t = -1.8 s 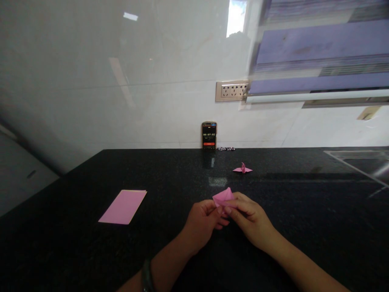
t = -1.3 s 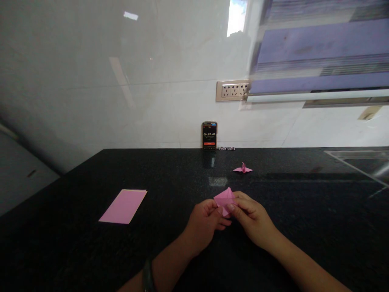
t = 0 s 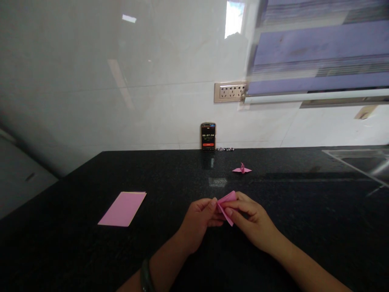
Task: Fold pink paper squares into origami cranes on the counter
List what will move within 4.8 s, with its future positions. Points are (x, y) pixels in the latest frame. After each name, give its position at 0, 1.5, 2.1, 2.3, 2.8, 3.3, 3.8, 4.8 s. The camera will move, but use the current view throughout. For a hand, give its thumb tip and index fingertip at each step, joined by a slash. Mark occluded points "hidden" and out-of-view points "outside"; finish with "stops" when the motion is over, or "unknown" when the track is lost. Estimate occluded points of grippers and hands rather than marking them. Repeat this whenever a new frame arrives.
left hand: (217, 200)/(226, 209) (221, 205)/(225, 210) (218, 201)/(230, 208) (227, 212)/(232, 208) (225, 209)/(233, 215) (225, 209)/(232, 212) (222, 206)/(228, 206) (219, 200)/(225, 205)
right hand: (229, 210)/(219, 209) (231, 214)/(221, 204) (228, 207)/(223, 218) (230, 203)/(224, 211) (229, 204)/(226, 216) (229, 204)/(225, 219) (226, 210)/(220, 213) (226, 212)/(223, 223)

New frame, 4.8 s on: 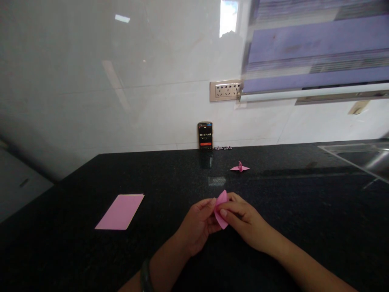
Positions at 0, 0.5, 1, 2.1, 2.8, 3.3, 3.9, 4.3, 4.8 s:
partly folded pink origami paper: (221, 209) (223, 217) (223, 218) (216, 206) (219, 211) (220, 213) (224, 220) (221, 205) (219, 210)
left hand: (216, 200)/(223, 204) (224, 207)/(230, 208) (222, 210)/(226, 213) (213, 203)/(215, 212) (218, 205)/(223, 211) (216, 205)/(220, 211) (222, 210)/(221, 216) (217, 202)/(215, 198) (217, 202)/(223, 207)
right hand: (223, 212)/(221, 223) (228, 203)/(228, 192) (229, 200)/(222, 197) (223, 212)/(223, 221) (224, 204)/(222, 210) (221, 206)/(221, 213) (222, 210)/(222, 216) (224, 207)/(222, 206) (222, 210)/(216, 205)

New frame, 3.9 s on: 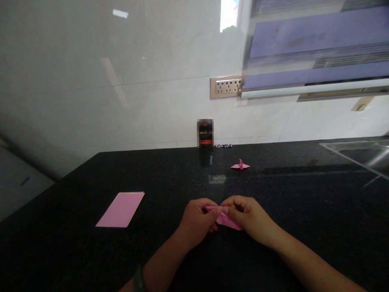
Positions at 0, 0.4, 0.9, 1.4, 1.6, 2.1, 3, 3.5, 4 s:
partly folded pink origami paper: (224, 217) (221, 203) (220, 208) (220, 209) (221, 209) (222, 209) (221, 210) (221, 209) (221, 206)
left hand: (223, 208)/(222, 213) (218, 199)/(215, 195) (218, 199)/(223, 204) (219, 201)/(222, 205) (219, 201)/(222, 205) (220, 203)/(222, 206) stops
right hand: (223, 207)/(223, 214) (224, 205)/(222, 203) (223, 207)/(217, 202) (224, 205)/(221, 202) (224, 204)/(221, 203) (223, 203)/(223, 207) (225, 202)/(224, 209) (228, 201)/(223, 198) (227, 200)/(223, 197)

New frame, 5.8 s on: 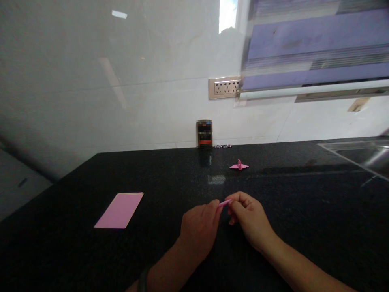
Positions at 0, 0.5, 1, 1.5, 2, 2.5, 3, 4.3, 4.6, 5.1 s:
partly folded pink origami paper: (223, 204) (218, 210) stops
left hand: (219, 212)/(219, 204) (218, 202)/(219, 206) (218, 202)/(220, 207) (220, 204)/(222, 209) stops
right hand: (229, 202)/(227, 203) (222, 202)/(219, 206) (224, 199)/(221, 201) (225, 199)/(223, 203) (221, 203)/(218, 208) (223, 202)/(222, 209) (222, 201)/(220, 208) (230, 194)/(220, 199) (222, 203)/(219, 204) (223, 200)/(221, 208)

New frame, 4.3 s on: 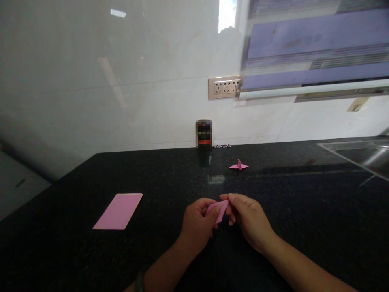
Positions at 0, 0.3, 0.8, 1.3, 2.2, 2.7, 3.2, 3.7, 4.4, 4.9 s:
partly folded pink origami paper: (219, 210) (219, 211) (219, 212) (223, 208) (220, 204) (218, 204) (217, 203) (221, 206) (221, 206) (224, 209)
left hand: (219, 206)/(221, 208) (220, 203)/(221, 207) (220, 206)/(221, 208) (223, 211)/(219, 196) (220, 206)/(217, 197) (218, 205)/(214, 196) (217, 203)/(213, 195) (222, 208)/(218, 200) (223, 209)/(220, 201) (225, 212)/(223, 204)
right hand: (231, 195)/(221, 199) (223, 204)/(219, 205) (223, 200)/(222, 209) (220, 208)/(220, 208) (228, 196)/(224, 207) (222, 207)/(224, 213) (221, 206)/(222, 211) (221, 206)/(222, 211) (235, 192)/(230, 196) (223, 203)/(223, 211)

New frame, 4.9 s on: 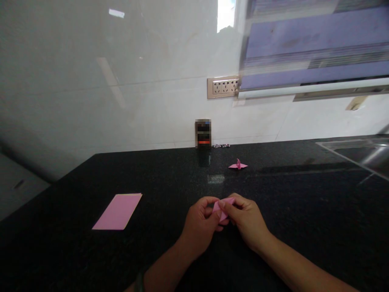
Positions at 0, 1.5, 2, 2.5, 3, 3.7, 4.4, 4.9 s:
partly folded pink origami paper: (223, 208) (227, 202) (222, 200) (216, 205) (216, 204) (219, 200) stops
left hand: (224, 211)/(222, 204) (220, 204)/(225, 212) (216, 205)/(222, 207) (207, 195)/(218, 200) (222, 209)/(224, 198) (218, 203)/(221, 202) (211, 198)/(219, 201) (216, 201)/(223, 199)
right hand: (222, 202)/(222, 211) (228, 197)/(227, 202) (235, 199)/(219, 193) (226, 210)/(215, 205) (226, 206)/(220, 196) (228, 204)/(224, 192) (227, 197)/(224, 207) (232, 200)/(225, 196)

